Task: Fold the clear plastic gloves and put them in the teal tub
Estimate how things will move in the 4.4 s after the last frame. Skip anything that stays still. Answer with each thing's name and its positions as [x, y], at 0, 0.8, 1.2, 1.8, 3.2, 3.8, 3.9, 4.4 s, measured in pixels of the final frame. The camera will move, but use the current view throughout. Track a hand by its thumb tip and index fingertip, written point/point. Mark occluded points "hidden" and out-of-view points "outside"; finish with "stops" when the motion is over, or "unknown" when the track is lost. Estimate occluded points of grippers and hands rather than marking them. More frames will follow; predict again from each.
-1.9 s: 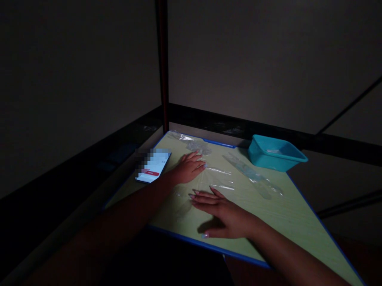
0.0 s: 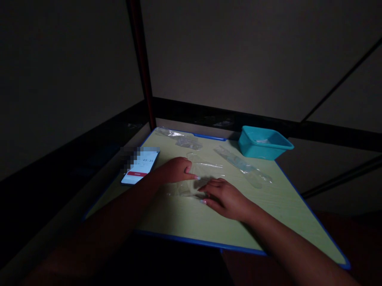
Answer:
left hand: [196, 177]/[185, 174] [196, 175]/[183, 176] [196, 177]/[187, 176] [194, 190]/[198, 161] unknown
right hand: [202, 203]/[199, 196] [203, 207]/[199, 204] [207, 192]/[207, 192] [209, 194]/[215, 193] [208, 199]/[208, 170] [208, 202]/[207, 171] [209, 205]/[207, 172] [217, 174]/[218, 167]

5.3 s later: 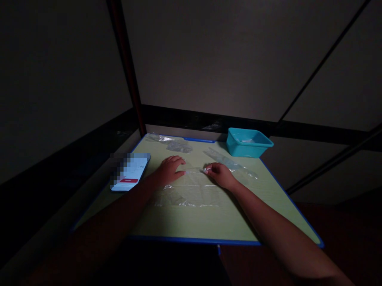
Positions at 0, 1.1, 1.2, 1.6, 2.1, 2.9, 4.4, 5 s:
left hand: [184, 172]/[186, 166] [186, 162]/[189, 160] [185, 159]/[188, 156] [184, 166]/[187, 156] [184, 156]/[185, 166] [185, 169]/[189, 166] [183, 175]/[178, 168] [182, 171]/[177, 173]
right hand: [204, 171]/[206, 172] [202, 176]/[199, 169] [202, 176]/[200, 167] [202, 176]/[198, 168] [201, 176]/[198, 178] [201, 178]/[198, 173] [206, 173]/[206, 170] [211, 172]/[210, 173]

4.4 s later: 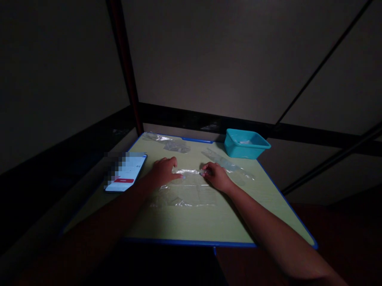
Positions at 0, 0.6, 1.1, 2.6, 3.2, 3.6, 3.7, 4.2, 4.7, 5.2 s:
left hand: [180, 176]/[176, 168] [179, 171]/[174, 173] [177, 171]/[176, 173] [169, 148]/[170, 153] [174, 152]/[175, 161] [170, 150]/[169, 158] [172, 155]/[167, 161] [175, 167]/[167, 169] [180, 172]/[174, 169] [179, 160]/[177, 164]
right hand: [204, 174]/[203, 171] [208, 172]/[208, 174] [207, 171]/[208, 173] [200, 225]/[184, 216] [199, 222]/[182, 212] [198, 197]/[190, 191] [199, 190]/[194, 184] [210, 172]/[208, 171] [208, 172]/[210, 170] [201, 238]/[184, 223]

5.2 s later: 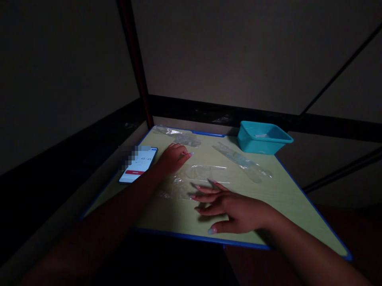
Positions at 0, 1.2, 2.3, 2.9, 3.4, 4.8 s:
clear plastic glove: [194, 181] [197, 179] [201, 176] [203, 178] [205, 174] [200, 173]
left hand: [189, 154]/[187, 158] [197, 196]/[197, 180] [194, 189]/[193, 184] [195, 185]/[190, 190] [192, 173]/[187, 179] [192, 168]/[184, 172]
right hand: [213, 235]/[195, 218] [209, 201]/[199, 193] [207, 187]/[204, 189] [218, 200]/[217, 191] [223, 175]/[225, 181] [222, 164]/[226, 168]

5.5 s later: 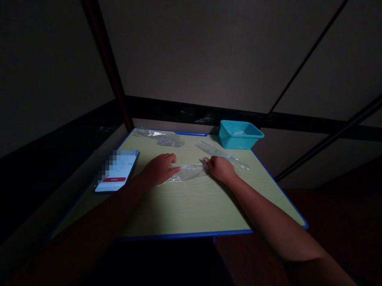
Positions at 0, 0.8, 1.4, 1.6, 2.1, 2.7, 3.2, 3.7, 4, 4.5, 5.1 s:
left hand: [179, 168]/[176, 165] [181, 177]/[187, 166] [180, 177]/[186, 165] [182, 179]/[187, 166] [185, 181]/[188, 166] [184, 175]/[185, 161] [175, 159]/[173, 154] [174, 165]/[170, 166] [174, 167]/[170, 167] [184, 169]/[183, 156] [180, 177]/[187, 166]
right hand: [206, 160]/[211, 166] [201, 167]/[201, 155] [198, 177]/[204, 161] [197, 170]/[200, 154] [193, 175]/[192, 160] [198, 173]/[197, 158] [196, 176]/[195, 160] [194, 175]/[194, 160] [193, 177]/[193, 160] [189, 175]/[190, 157] [195, 173]/[196, 158]

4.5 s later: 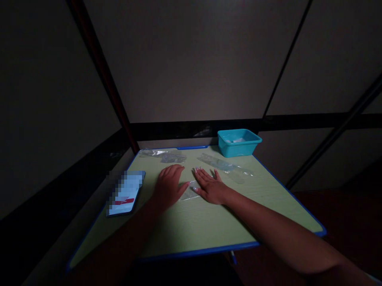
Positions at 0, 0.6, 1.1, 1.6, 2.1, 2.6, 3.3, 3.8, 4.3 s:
left hand: [187, 183]/[186, 171] [186, 191]/[191, 179] [182, 181]/[184, 170] [186, 192]/[178, 190] [183, 203]/[178, 200] [182, 194]/[178, 193] [175, 201]/[177, 195] [182, 182]/[179, 181] [186, 188]/[181, 184]
right hand: [194, 189]/[193, 171] [199, 186]/[199, 171] [196, 192]/[193, 174] [202, 188]/[198, 172] stops

